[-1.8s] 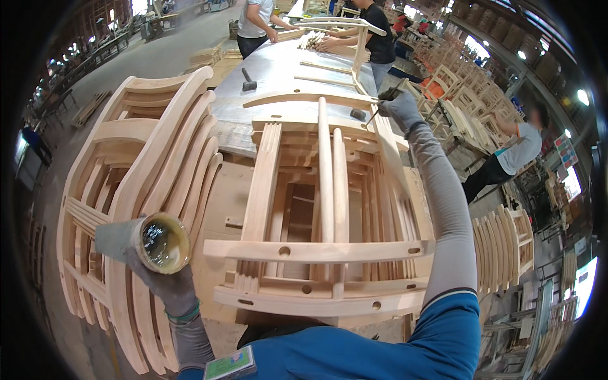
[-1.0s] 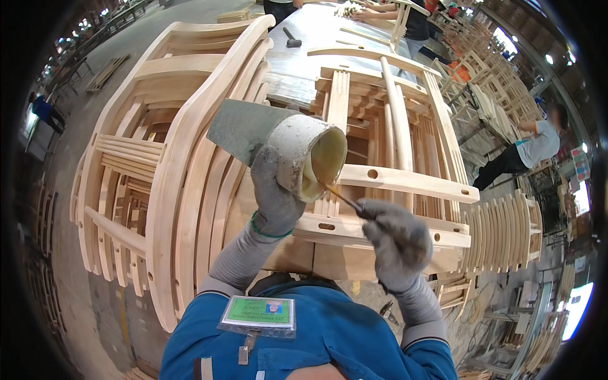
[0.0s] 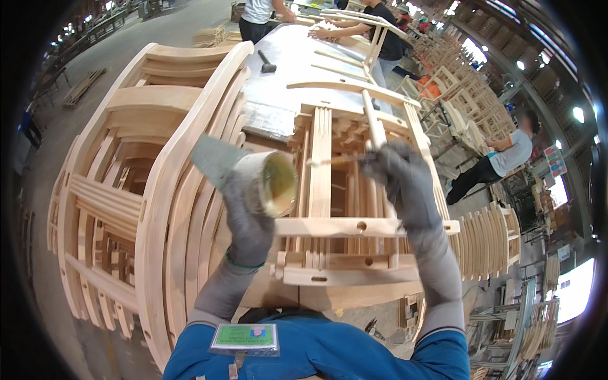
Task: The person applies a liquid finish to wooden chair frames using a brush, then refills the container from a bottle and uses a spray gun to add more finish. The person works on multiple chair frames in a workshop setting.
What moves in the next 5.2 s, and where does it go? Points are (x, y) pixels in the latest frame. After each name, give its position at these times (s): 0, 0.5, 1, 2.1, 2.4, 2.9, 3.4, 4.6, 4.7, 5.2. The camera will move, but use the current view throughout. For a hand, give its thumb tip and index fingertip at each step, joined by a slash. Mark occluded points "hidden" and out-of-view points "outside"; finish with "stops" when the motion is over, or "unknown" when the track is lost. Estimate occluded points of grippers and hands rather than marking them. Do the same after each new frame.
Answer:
white glue cup with metal plate: (255, 180) (223, 194) (215, 198) (215, 199) (222, 188) (241, 204) (244, 197) (220, 184) (231, 192) (222, 272)
thin wooden brush: (356, 159) (351, 84) (348, 80) (352, 95) (356, 85) (313, 241) (324, 245) (353, 113) (315, 189) (342, 317)
left hand: (226, 183)/(247, 159) (197, 193)/(214, 175) (191, 197)/(208, 178) (191, 200)/(208, 180) (201, 192)/(215, 170) (206, 210)/(234, 167) (210, 205)/(237, 165) (209, 205)/(208, 176) (202, 200)/(224, 167) (175, 288)/(225, 214)
right hand: (387, 148)/(379, 146) (350, 73)/(354, 79) (339, 75)/(346, 78) (352, 86)/(353, 89) (365, 83)/(362, 86) (325, 258)/(329, 241) (353, 254)/(356, 241) (363, 107)/(364, 104) (342, 184)/(351, 167) (322, 316)/(340, 311)

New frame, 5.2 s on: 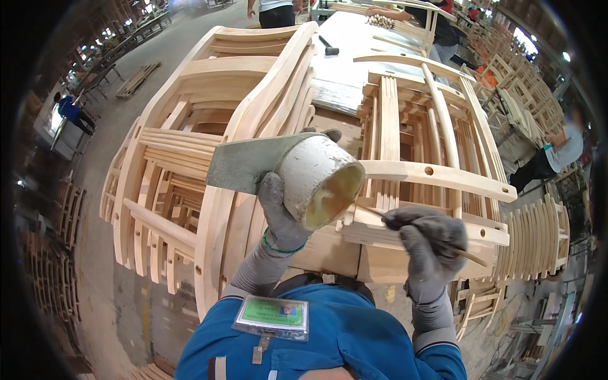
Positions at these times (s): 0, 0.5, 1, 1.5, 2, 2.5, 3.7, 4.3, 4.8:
white glue cup with metal plate: (309, 177) (310, 189) (319, 192) (305, 196) (304, 196) (301, 198) (314, 194) (327, 182) (331, 184)
thin wooden brush: (418, 231) (385, 266) (403, 245) (441, 221) (421, 214) (418, 203) (379, 268) (438, 227) (435, 229)
left hand: (260, 182)/(316, 130) (262, 189)/(308, 144) (290, 192)/(312, 159) (315, 212)/(279, 176) (299, 207)/(292, 175) (311, 213)/(284, 182) (282, 192)/(320, 160) (296, 179)/(326, 153) (298, 179)/(329, 157)
right hand: (398, 232)/(417, 221) (389, 291)/(405, 283) (430, 254)/(430, 247) (452, 214)/(450, 215) (405, 209)/(414, 212) (397, 205)/(412, 207) (384, 289)/(394, 281) (456, 227)/(454, 224) (443, 226)/(442, 224)

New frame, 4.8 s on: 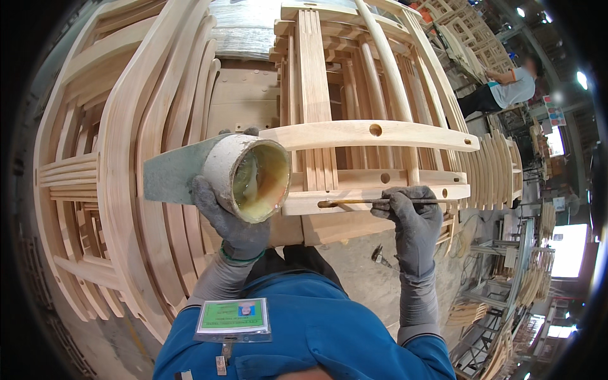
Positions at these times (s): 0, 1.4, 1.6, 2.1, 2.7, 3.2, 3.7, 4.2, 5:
white glue cup with metal plate: (236, 176) (302, 348) (315, 349) (321, 366) outside (63, 331) (56, 317) (87, 317) (86, 356)
thin wooden brush: (388, 201) (417, 350) (431, 348) (425, 355) (294, 365) (196, 347) (203, 346) outside outside
tall wooden chair back frame: (84, 157) (84, 157) (84, 157) (84, 157) (84, 157) (84, 151) (82, 152) (70, 164) (70, 164)
left hand: (189, 186)/(224, 136) (274, 355)/(297, 328) (285, 355)/(318, 330) (291, 367)/(322, 360) outside unknown
right hand: (398, 198)/(396, 193) (431, 353)/(429, 349) (437, 352)/(440, 351) (427, 356)/(426, 351) (282, 371)/(280, 352) (178, 337)/(184, 334) (183, 330)/(194, 331) outside outside

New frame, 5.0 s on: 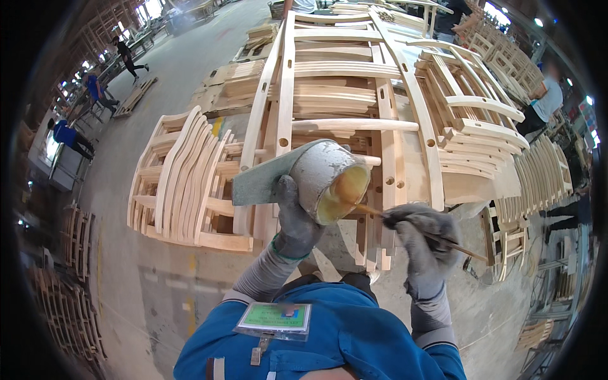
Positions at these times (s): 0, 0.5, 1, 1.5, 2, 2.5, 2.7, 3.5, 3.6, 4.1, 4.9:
white glue cup with metal plate: (318, 180) (307, 171) (306, 165) (273, 164) (279, 166) (280, 184) (293, 196) (342, 245) (337, 252) (273, 235) (188, 213)
thin wooden brush: (413, 229) (383, 234) (387, 200) (422, 170) (420, 173) (415, 163) (415, 160) (434, 281) (437, 282) (350, 266) (244, 135)
left hand: (277, 179)/(316, 148) (259, 171)/(300, 142) (287, 171)/(290, 150) (266, 177)/(247, 160) (253, 178)/(263, 157) (257, 193)/(260, 174) (261, 203)/(278, 182) (295, 257)/(329, 211) (289, 266)/(324, 218) (220, 244)/(259, 189) (206, 218)/(172, 212)
right hand: (396, 229)/(410, 218) (387, 252)/(399, 241) (413, 207)/(413, 200) (416, 167)/(417, 170) (407, 167)/(412, 175) (403, 160)/(410, 169) (403, 159)/(410, 165) (422, 281)/(432, 271) (418, 284)/(429, 274) (355, 283)/(361, 270) (236, 142)/(241, 141)

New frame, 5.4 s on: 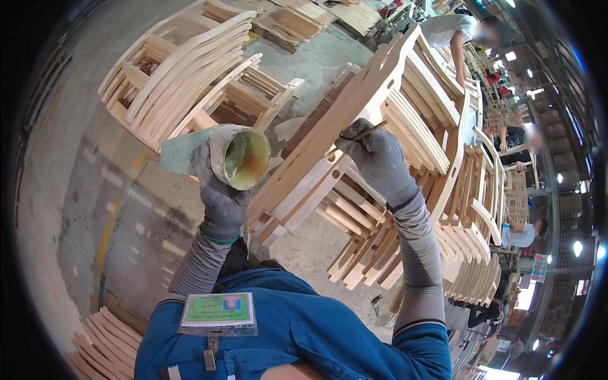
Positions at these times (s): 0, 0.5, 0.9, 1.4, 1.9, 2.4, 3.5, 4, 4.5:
white glue cup with metal plate: (229, 156) (236, 144) (248, 138) (295, 163) (361, 240) (369, 336) (367, 229) (257, 118) (230, 104)
thin wooden brush: (359, 137) (360, 139) (359, 144) (368, 212) (386, 318) outside (370, 307) (382, 222) (376, 149)
left hand: (221, 165)/(210, 140) (222, 151)/(218, 128) (233, 149)/(225, 119) (266, 159)/(277, 133) (337, 228)/(375, 208) (352, 343)/(390, 306) (338, 206)/(394, 187) (270, 147)/(235, 98) (215, 104)/(219, 82)
right hand: (342, 144)/(343, 137) (343, 142)/(348, 138) (341, 143)/(350, 147) (368, 222)/(385, 220) (367, 306)/(386, 307) (356, 379)/outside (374, 304)/(378, 304) (379, 209)/(378, 212) (358, 143)/(365, 151)

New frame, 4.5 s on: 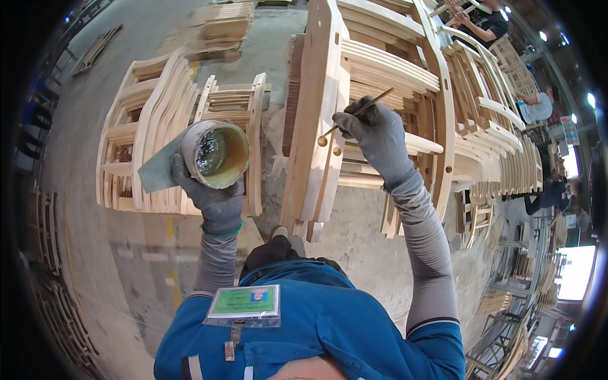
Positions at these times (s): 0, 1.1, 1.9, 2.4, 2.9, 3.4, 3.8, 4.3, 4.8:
white glue cup with metal plate: (207, 154) (471, 273) (465, 359) outside outside outside outside outside outside
thin wooden brush: (357, 113) (474, 326) outside outside outside outside hidden hidden hidden
left hand: (194, 165)/(186, 141) (471, 277)/(471, 255) (470, 357)/(466, 361) outside outside outside outside outside outside
right hand: (338, 118)/(350, 120) (469, 327)/(474, 328) outside outside outside outside outside outside outside

